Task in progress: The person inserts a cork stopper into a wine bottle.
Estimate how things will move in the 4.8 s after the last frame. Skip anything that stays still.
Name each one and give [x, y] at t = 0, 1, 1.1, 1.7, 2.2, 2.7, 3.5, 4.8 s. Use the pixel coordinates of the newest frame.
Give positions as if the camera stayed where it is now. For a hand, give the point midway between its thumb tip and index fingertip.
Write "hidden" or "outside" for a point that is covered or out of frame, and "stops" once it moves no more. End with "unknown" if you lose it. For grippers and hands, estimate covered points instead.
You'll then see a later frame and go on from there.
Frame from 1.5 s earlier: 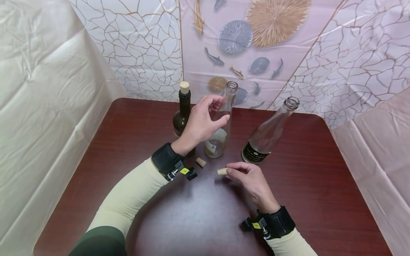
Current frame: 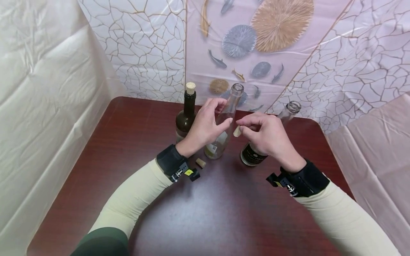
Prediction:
tan cork stopper: [238, 132] [248, 105] [249, 103] [250, 87] [242, 81] [239, 85] stops
right hand: [243, 126] [253, 99] [254, 96] [255, 80] [247, 73] [242, 79] stops

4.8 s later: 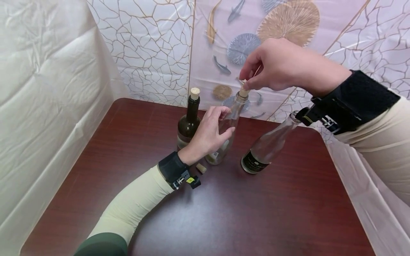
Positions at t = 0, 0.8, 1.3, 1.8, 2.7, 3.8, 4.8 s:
left hand: [235, 120] [235, 121] [235, 120] [235, 120] [223, 142] [190, 167] [187, 168]
right hand: [247, 85] [248, 90] [246, 92] [246, 92] [253, 95] [245, 151] [235, 161]

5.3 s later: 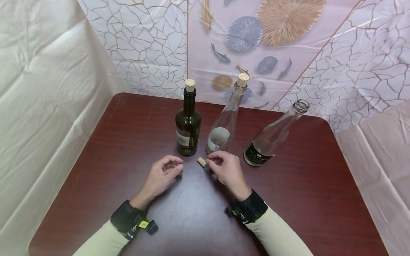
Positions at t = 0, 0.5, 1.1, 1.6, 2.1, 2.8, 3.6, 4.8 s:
tan cork stopper: [202, 162] [201, 161] [203, 162] [206, 166] [205, 167] [208, 171] [211, 176] [232, 177]
left hand: [187, 164] [186, 165] [191, 165] [206, 163] [206, 165] [210, 172] [212, 178] [272, 146]
right hand: [211, 159] [206, 162] [208, 162] [210, 166] [210, 167] [225, 163] [220, 171] [240, 173]

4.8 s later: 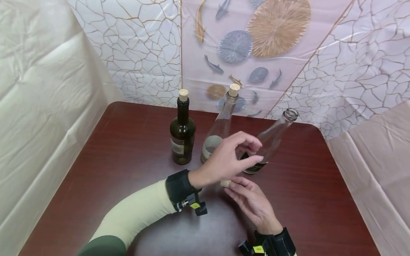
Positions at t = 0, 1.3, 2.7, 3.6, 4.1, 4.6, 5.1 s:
tan cork stopper: [226, 183] [237, 189] [228, 192] [228, 192] [227, 194] [235, 193] [258, 174]
clear bottle with black label: [267, 144] [265, 146] [250, 155] [246, 156] [243, 159] stops
left hand: [263, 152] [281, 131] [264, 141] [260, 143] [256, 146] stops
right hand: [233, 179] [243, 186] [238, 189] [237, 189] [236, 191] [242, 189] [266, 170]

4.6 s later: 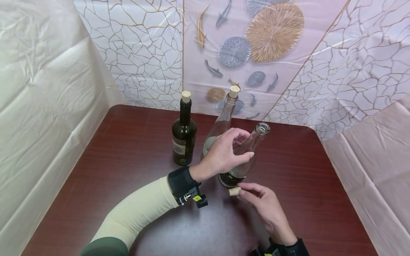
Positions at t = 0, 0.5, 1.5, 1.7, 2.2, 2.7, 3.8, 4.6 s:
tan cork stopper: [234, 191] [257, 172] [265, 155] [267, 150] [274, 137] [276, 125] [265, 125] [267, 123]
right hand: [241, 187] [264, 168] [271, 151] [272, 145] [279, 132] [281, 120] [269, 122] [270, 119]

